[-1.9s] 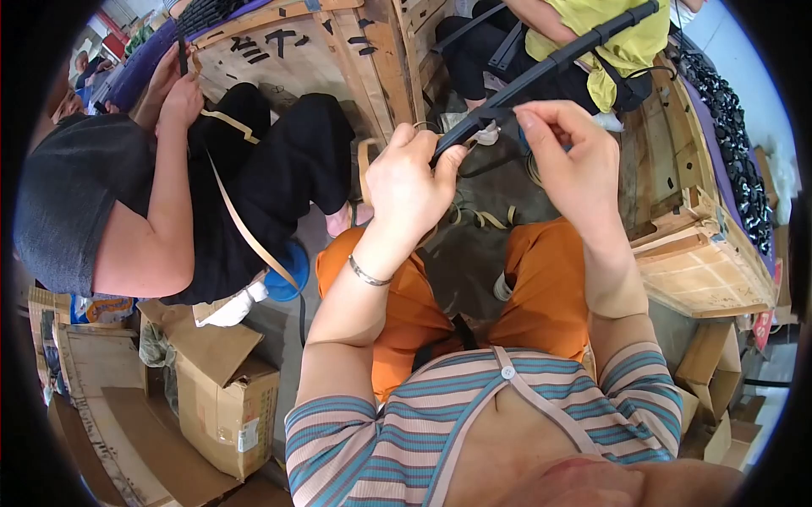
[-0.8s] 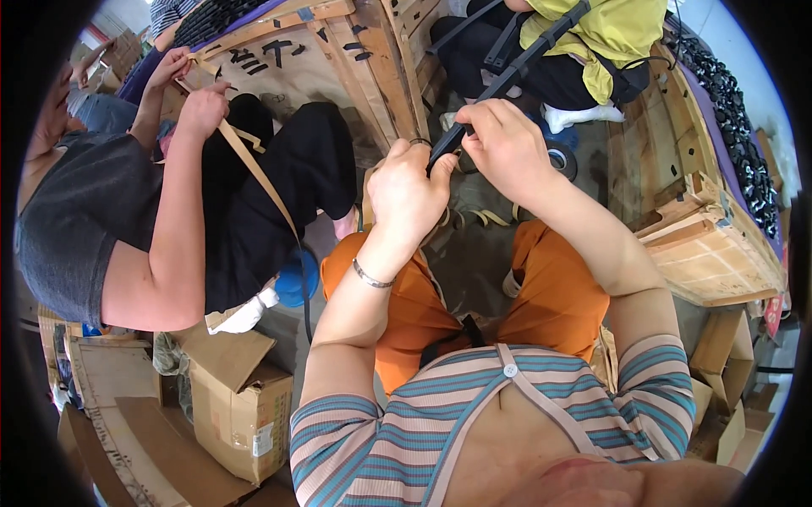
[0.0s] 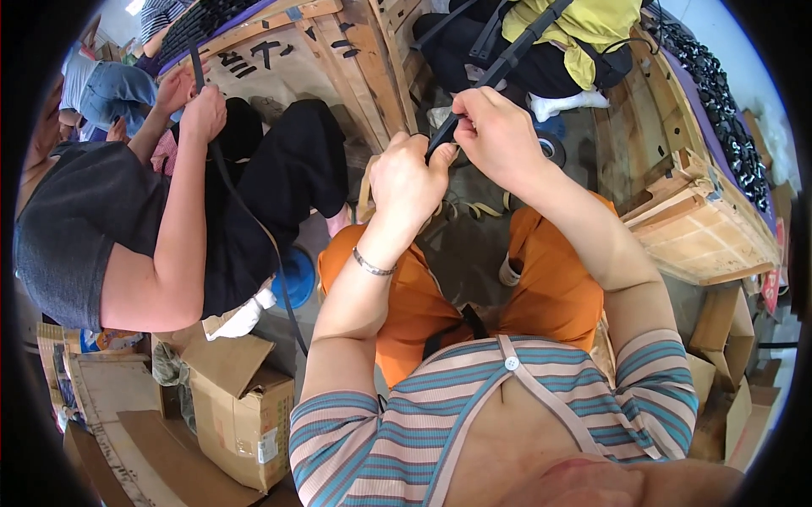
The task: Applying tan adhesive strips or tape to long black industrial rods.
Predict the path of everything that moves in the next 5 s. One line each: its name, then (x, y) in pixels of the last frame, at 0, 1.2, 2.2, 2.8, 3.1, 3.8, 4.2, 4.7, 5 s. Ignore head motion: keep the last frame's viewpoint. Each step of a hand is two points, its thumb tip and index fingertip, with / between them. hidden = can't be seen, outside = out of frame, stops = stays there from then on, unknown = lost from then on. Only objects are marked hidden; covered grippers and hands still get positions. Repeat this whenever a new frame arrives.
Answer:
long black rod: (500, 68) (540, 133) (559, 92) (559, 88) (556, 95) (455, 64) (407, 56) (382, 48) (397, 32)
black tape strip with tan backing: (365, 190) (450, 139) (496, 148) (494, 151) (475, 171) (461, 147) (478, 139) (465, 147) (438, 121)
small black tape scrap: hidden (501, 70) (725, 170) (713, 182) hidden hidden hidden hidden hidden
left hand: (450, 148)/(425, 159) (464, 170)/(447, 170) (472, 161)/(448, 164) (467, 161)/(445, 162) (461, 162)/(448, 167) (430, 123)/(440, 150) (386, 117)/(407, 148) (376, 109)/(397, 138) (384, 113)/(401, 139)
right hand: (466, 122)/(462, 107) (494, 57)/(479, 68) (720, 170)/(724, 166) (719, 201)/(720, 185) (726, 190)/(727, 174) (484, 147)/(475, 147) (489, 153)/(484, 170) (476, 195)/(452, 202) (478, 139)/(458, 154)

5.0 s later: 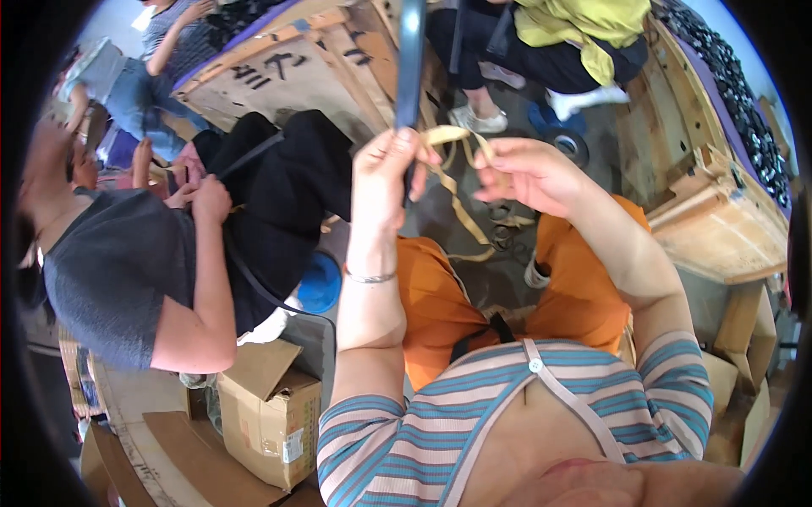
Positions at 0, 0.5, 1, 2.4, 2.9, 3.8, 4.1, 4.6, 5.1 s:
long black rod: (411, 44) (486, 48) (497, 55) (512, 65) (508, 65) (506, 70) (517, 62) (575, 57) (550, 54)
black tape strip with tan backing: (459, 134) (483, 156) (499, 150) (504, 167) (501, 168) (512, 185) (522, 189) (558, 186) (556, 188)
left hand: (405, 128)/(423, 153) (448, 144)/(459, 169) (455, 134)/(470, 147) (434, 126)/(479, 165) (431, 127)/(474, 161) (488, 181)/(480, 181) (479, 176)/(475, 170) (509, 137)/(519, 168) (493, 140)/(511, 160)
right hand: (500, 151)/(481, 166) (515, 149)/(502, 175) (524, 125)/(509, 144) (499, 133)/(498, 148) (495, 133)/(495, 150) (508, 152)/(504, 168) (518, 158)/(515, 179) (559, 153)/(551, 172) (561, 159)/(558, 173)

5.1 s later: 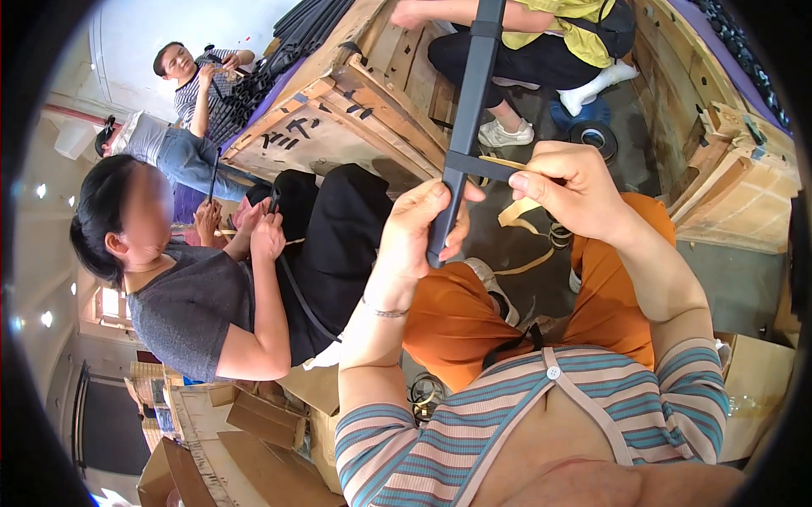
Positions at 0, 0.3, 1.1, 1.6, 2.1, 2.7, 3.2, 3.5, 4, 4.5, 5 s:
long black rod: (477, 76) (477, 83) (398, 81) (396, 97) (417, 96) (436, 105) (477, 103) (503, 93) (506, 78) (487, 78) (475, 127)
black tape strip with tan backing: (518, 209) (510, 216) (487, 219) (491, 219) (446, 182) (419, 199) (431, 97) (464, 91) (465, 107) (440, 137) (445, 114)
left hand: (439, 184)/(472, 192) (457, 199)/(449, 176) (376, 196)/(422, 197) (374, 201)/(417, 204) (396, 201)/(436, 201) (408, 213)/(459, 232) (434, 219)/(478, 247) (456, 187)/(499, 208) (508, 188)/(500, 211) (471, 176)/(458, 184) (453, 176)/(431, 178)
right hand: (514, 180)/(521, 191) (511, 190)/(518, 198) (493, 196)/(506, 203) (487, 184)/(504, 200) (437, 194)/(441, 197) (463, 187)/(467, 196) (491, 100)/(442, 115) (497, 104)/(476, 115) (495, 123)/(484, 130) (490, 131)/(486, 108) (489, 123)/(482, 124)

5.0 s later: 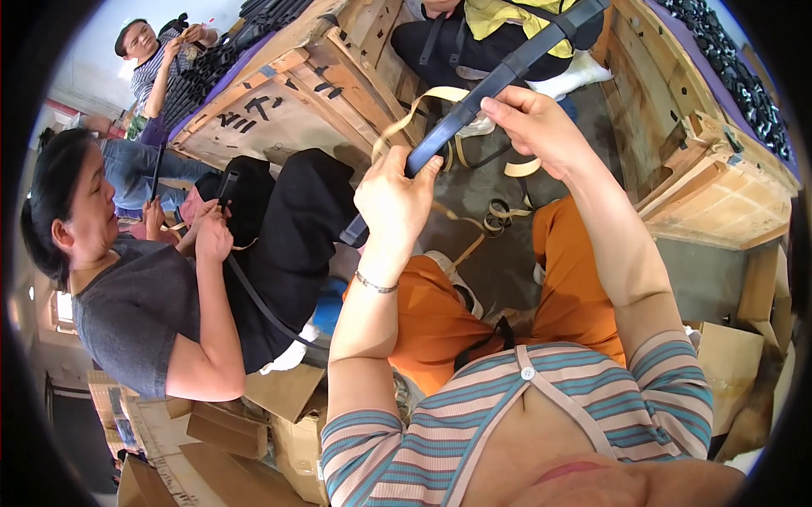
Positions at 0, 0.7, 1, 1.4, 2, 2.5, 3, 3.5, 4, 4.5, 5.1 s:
long black rod: (467, 109) (425, 111) (429, 107) (409, 95) (428, 102) (424, 101) (407, 114) (418, 107) (427, 103) (439, 85) (442, 85)
black tape strip with tan backing: (438, 93) (451, 127) (365, 175) (420, 163) (430, 137) (442, 153) (435, 141) (397, 131) (394, 138) (380, 154) (393, 161)
left hand: (436, 160)/(412, 161) (416, 140)/(436, 159) (430, 156)/(433, 161) (411, 150)/(424, 156) (418, 148)/(402, 138) (412, 143)/(427, 154) (392, 140)/(410, 165) (414, 137)/(440, 155) (424, 145)/(442, 165) (433, 148)/(430, 155) (436, 145)/(432, 157)
right hand: (486, 105)/(474, 107) (474, 131)/(453, 121) (432, 135)/(433, 135) (414, 123)/(422, 138) (430, 126)/(426, 130) (438, 132)/(440, 140) (438, 116)/(434, 105) (436, 113)/(431, 115) (442, 117)/(445, 124) (441, 120)/(440, 123) (456, 118)/(462, 122)

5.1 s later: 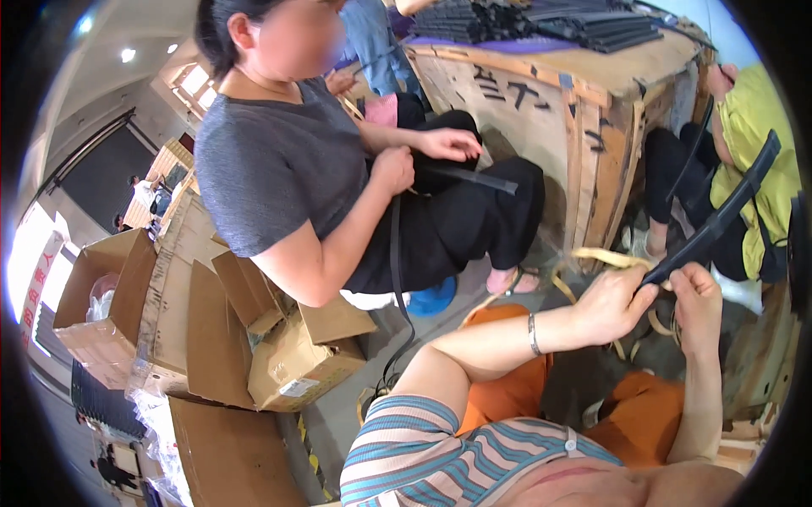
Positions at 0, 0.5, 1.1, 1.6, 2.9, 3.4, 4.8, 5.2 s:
long black rod: (691, 247) (701, 248) (696, 263) (687, 253) (694, 297) (679, 265) (651, 233) (653, 237)
black tape strip with tan backing: (609, 257) (595, 269) (676, 299) (705, 304) (669, 270) (668, 293) (654, 286) (653, 287)
left hand: (653, 285)/(640, 288) (657, 293)/(649, 293) (666, 300)/(660, 300) (674, 287)/(670, 294) (663, 304)/(646, 333) (660, 274)/(646, 301) (633, 225)/(638, 268) (636, 229)/(638, 272)
right hand: (674, 274)/(675, 281) (684, 278)/(681, 282) (691, 283)/(690, 281) (694, 289)/(701, 290) (688, 269)/(688, 247) (682, 282)/(684, 273) (663, 257)/(670, 273) (660, 257)/(669, 274)

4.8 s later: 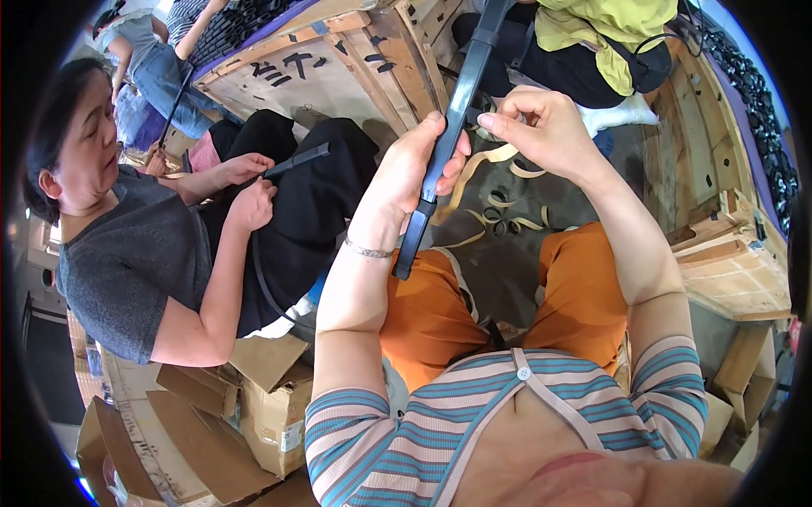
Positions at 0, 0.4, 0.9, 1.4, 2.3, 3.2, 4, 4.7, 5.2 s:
long black rod: (459, 108) (464, 111) (467, 110) (460, 111) (466, 110) (545, 245) (433, 116) (448, 137) (463, 143)
black tape strip with tan backing: (496, 155) (497, 156) (494, 159) (496, 159) (491, 159) (490, 159) (464, 188) (467, 199) (473, 201)
left hand: (435, 112)/(464, 148) (441, 114)/(468, 151) (443, 117)/(470, 153) (438, 117)/(466, 151) (457, 118)/(468, 161) (526, 258)/(489, 255) (408, 141)/(397, 127) (440, 160)/(426, 183) (442, 159)/(432, 201)
right hand: (487, 123)/(508, 132) (483, 124)/(510, 134) (479, 124)/(509, 134) (487, 120)/(518, 135) (475, 126)/(511, 139) (510, 132)/(502, 113) (459, 139)/(451, 180) (459, 178)/(459, 192) (467, 184)/(479, 198)

